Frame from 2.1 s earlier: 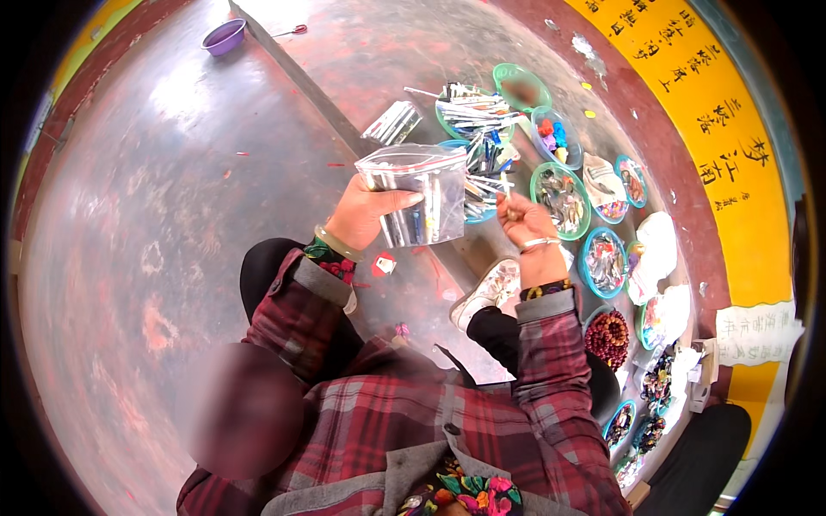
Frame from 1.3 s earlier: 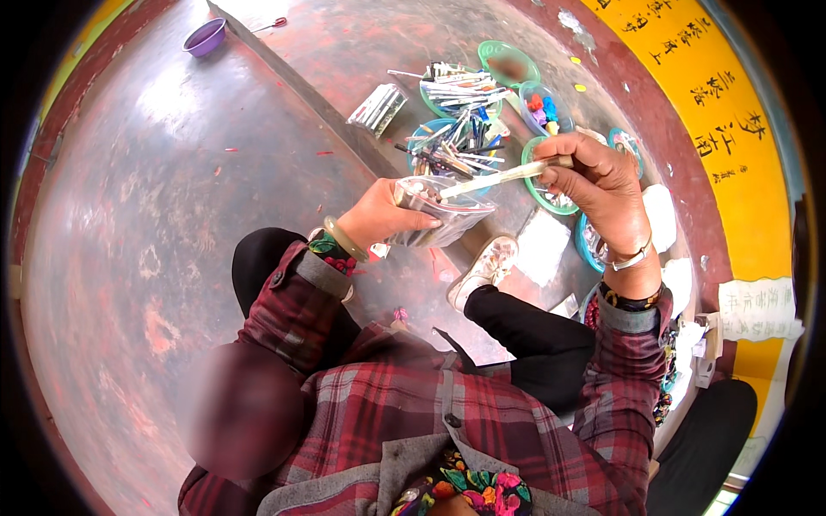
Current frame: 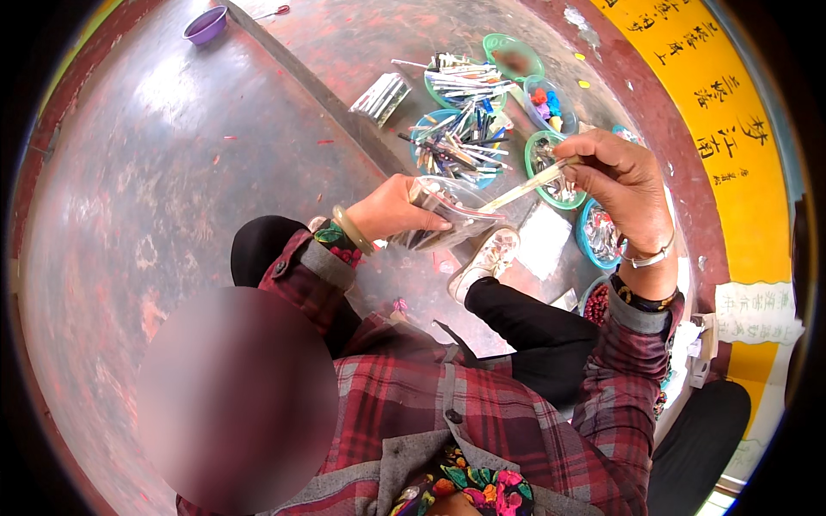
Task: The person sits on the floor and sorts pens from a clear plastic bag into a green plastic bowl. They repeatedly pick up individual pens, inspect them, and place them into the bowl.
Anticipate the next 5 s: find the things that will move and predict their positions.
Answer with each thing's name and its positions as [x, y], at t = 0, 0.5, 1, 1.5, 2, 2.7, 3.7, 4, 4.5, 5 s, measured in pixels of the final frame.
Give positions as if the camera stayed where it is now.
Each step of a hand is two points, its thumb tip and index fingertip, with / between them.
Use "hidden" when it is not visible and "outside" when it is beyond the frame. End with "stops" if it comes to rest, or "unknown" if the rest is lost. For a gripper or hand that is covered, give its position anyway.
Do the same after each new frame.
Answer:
clear zip bag of pens: [448, 214] [434, 191] [458, 224] [460, 241] [458, 240] [463, 237] [462, 224] [453, 210] [442, 202] [417, 203]
cream translucent pen: [525, 188] [544, 129] [534, 141] [539, 183] [519, 195] [485, 233] [470, 243] hidden hidden hidden
left hand: [445, 226]/[452, 208] [424, 186]/[442, 153] [448, 221]/[466, 196] [455, 239]/[474, 213] [457, 237]/[472, 218] [458, 232]/[476, 208] [454, 219]/[472, 195] [448, 203]/[464, 173] [442, 199]/[451, 170] [421, 207]/[430, 178]
right hand: [568, 174]/[559, 153] [627, 144]/[627, 112] [598, 118]/[583, 97] [587, 153]/[571, 139] [555, 146]/[546, 136] [509, 187]/[511, 175] [500, 173]/[510, 167] [463, 201]/[454, 174] [451, 180]/[455, 168] [424, 188]/[434, 176]

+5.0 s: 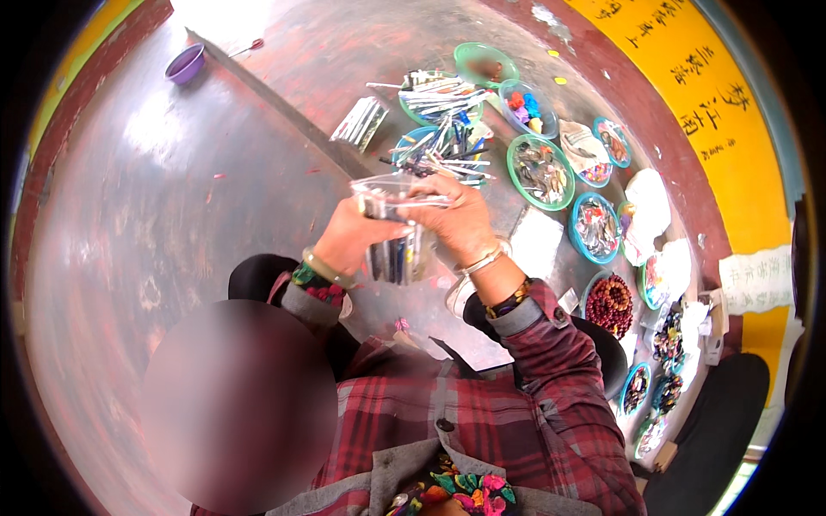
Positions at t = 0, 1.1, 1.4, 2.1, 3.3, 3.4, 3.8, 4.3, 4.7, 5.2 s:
clear zip bag of pens: [398, 228] [379, 197] [376, 196] [390, 199] [426, 234] [427, 234] [427, 238] [435, 246] stops
clear pen with blue end: hidden hidden [463, 192] [498, 197] [509, 204] [513, 205] [517, 217] [506, 216] [469, 246] [456, 258]
left hand: [402, 232]/[408, 202] [379, 204]/[377, 171] [382, 200]/[383, 165] [392, 200]/[399, 175] [421, 252]/[427, 227] [421, 251]/[425, 228] [425, 253]/[427, 229] [434, 262]/[440, 238] [435, 257]/[439, 230] [434, 254]/[442, 227]
right hand: [403, 214]/[411, 201] [451, 199]/[460, 196] [463, 196]/[469, 194] [499, 180]/[490, 184] [558, 191]/[549, 172] [559, 192]/[549, 175] [555, 205]/[547, 189] [533, 205]/[524, 184] [497, 224]/[492, 212] [478, 233]/[474, 220]

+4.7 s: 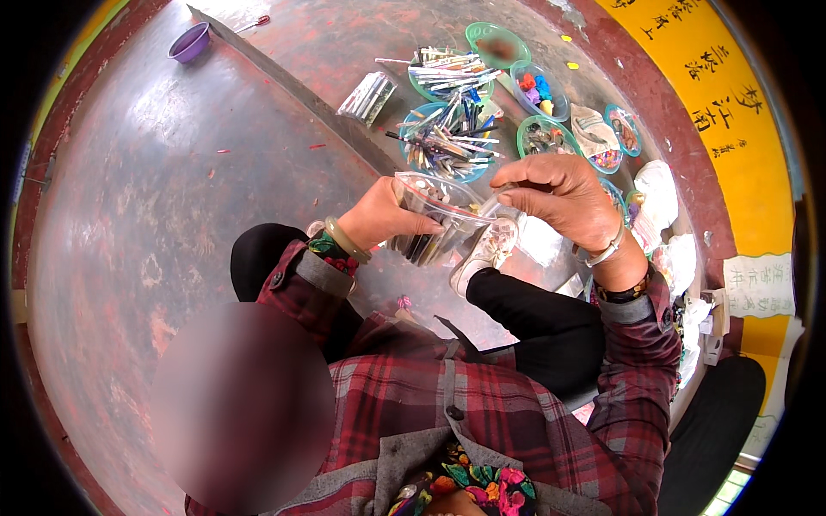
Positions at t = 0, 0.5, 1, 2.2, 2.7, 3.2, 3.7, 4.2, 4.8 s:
clear zip bag of pens: [440, 219] [440, 216] [428, 201] [407, 177] [391, 168] [386, 167] [359, 169] [365, 158] [375, 167]
clear pen with blue end: [478, 219] [463, 232] hidden hidden hidden hidden hidden hidden hidden
left hand: [441, 231]/[446, 203] [440, 227]/[449, 200] [430, 201]/[440, 168] [396, 174]/[409, 138] [376, 156]/[389, 129] [377, 171]/[375, 135] [332, 172]/[334, 133] [350, 157]/[350, 127] [368, 160]/[367, 135]
right hand: [507, 198]/[502, 186] [486, 207]/[483, 193] [466, 193]/[460, 186] [450, 170]/[455, 172] [432, 162]/[439, 167] [422, 162]/[429, 167] [484, 144]/[479, 148] [448, 184]/[453, 186] [520, 169]/[518, 167]

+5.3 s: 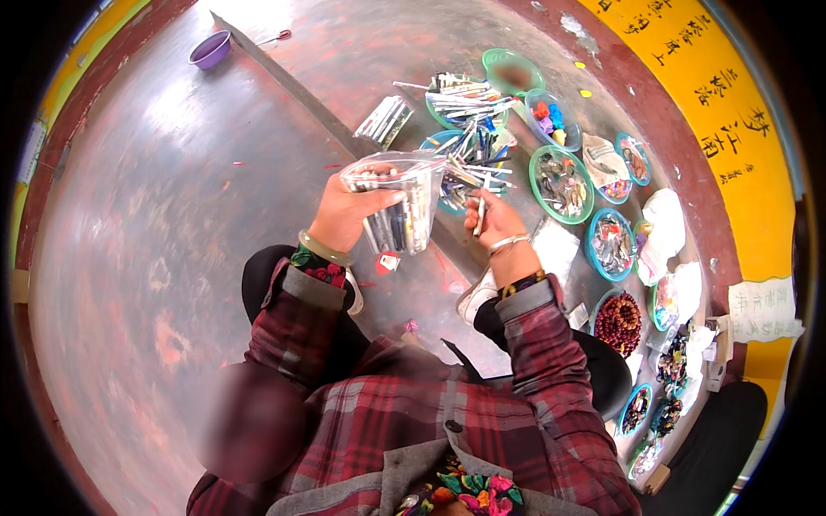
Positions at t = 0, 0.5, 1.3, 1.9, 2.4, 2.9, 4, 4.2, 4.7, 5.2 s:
clear zip bag of pens: [396, 201] [408, 220] [427, 238] [429, 243] [430, 244] [427, 237] [411, 225] [417, 227] [422, 230] [434, 221]
white pen: [480, 215] [508, 144] [510, 206] [492, 217] [459, 245] [448, 247] hidden hidden hidden hidden
left hand: [396, 196]/[396, 172] [408, 225]/[411, 198] [423, 247]/[431, 225] [430, 251]/[436, 228] [433, 250]/[439, 226] [429, 234]/[434, 212] [405, 192]/[415, 176] [401, 190]/[416, 180] [406, 189]/[427, 187] [415, 237]/[436, 198]
right hand: [481, 190]/[474, 192] [566, 166]/[550, 148] [541, 195]/[534, 181] [517, 193]/[505, 189] [478, 213]/[484, 201] [474, 207]/[482, 199] [424, 232]/[416, 213] [431, 226]/[425, 210] [430, 238]/[421, 212] [440, 243]/[431, 195]

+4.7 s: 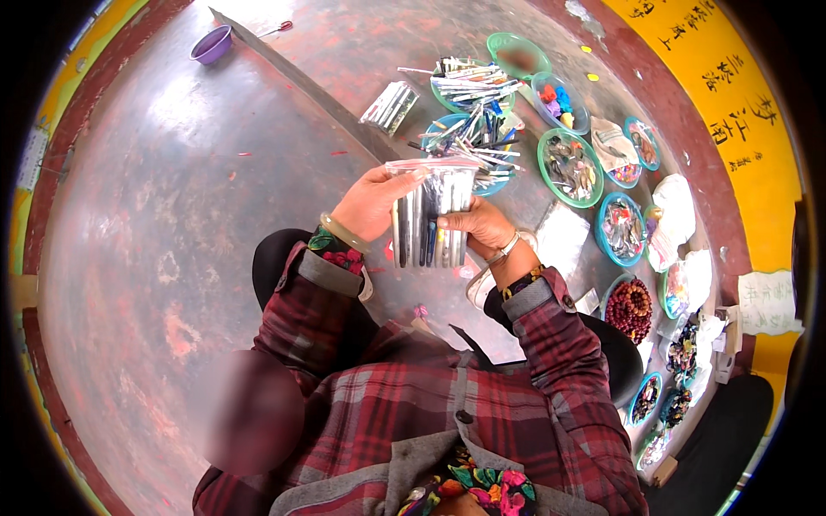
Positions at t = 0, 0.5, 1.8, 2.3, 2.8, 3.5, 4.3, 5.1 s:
clear zip bag of pens: [431, 212] [443, 201] [407, 217] [434, 219] [436, 217] [427, 216] hidden [457, 247]
black pen: hidden hidden hidden [462, 164] [494, 172] [503, 115] [505, 192] [502, 206]
left hand: [415, 170]/[436, 168] [424, 217]/[445, 178] [402, 229]/[411, 206] [429, 230]/[440, 210] [431, 230]/[440, 210] [429, 212]/[437, 189] unknown
right hand: [440, 220]/[431, 194] [449, 224]/[440, 175] [485, 202]/[489, 195] [483, 172]/[484, 167] [517, 174]/[519, 173] [521, 141]/[506, 120] [540, 184]/[534, 166] [530, 192]/[521, 178]

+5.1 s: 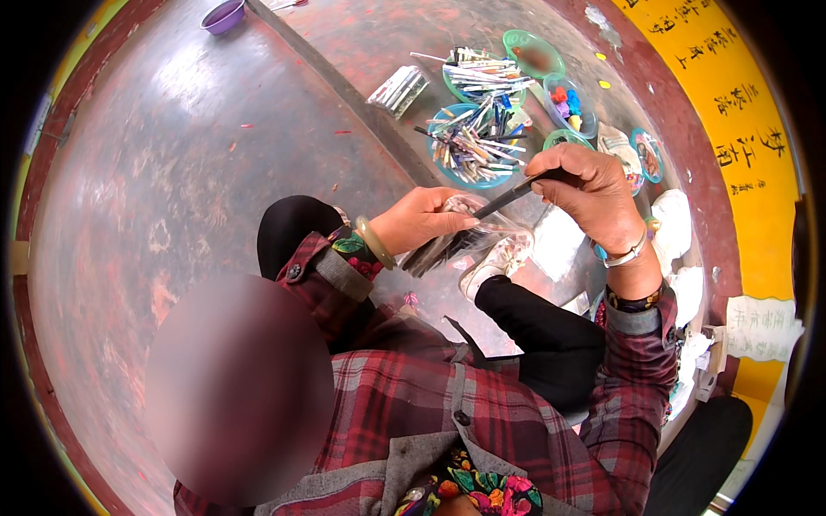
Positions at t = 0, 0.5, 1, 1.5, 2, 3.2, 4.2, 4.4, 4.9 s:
clear zip bag of pens: [458, 235] [459, 226] [453, 223] [449, 223] [434, 221] [449, 188] [387, 160] [368, 145] [387, 145]
black pen: [511, 196] [481, 200] [463, 205] [445, 220] [425, 225] [424, 204] hidden hidden hidden
left hand: [469, 223]/[482, 209] [465, 200]/[481, 197] [455, 197]/[473, 189] [456, 198]/[474, 188] [440, 182]/[463, 173] [431, 190]/[447, 162] [384, 173]/[393, 151] [367, 160]/[374, 137] [390, 154]/[394, 134]
right hand: [541, 186]/[533, 171] [504, 181]/[507, 162] [494, 179]/[491, 169] [481, 195]/[483, 190] [462, 202]/[453, 183] [444, 212]/[445, 159] [484, 180]/[477, 169] [494, 176]/[492, 173] [449, 139]/[452, 125]

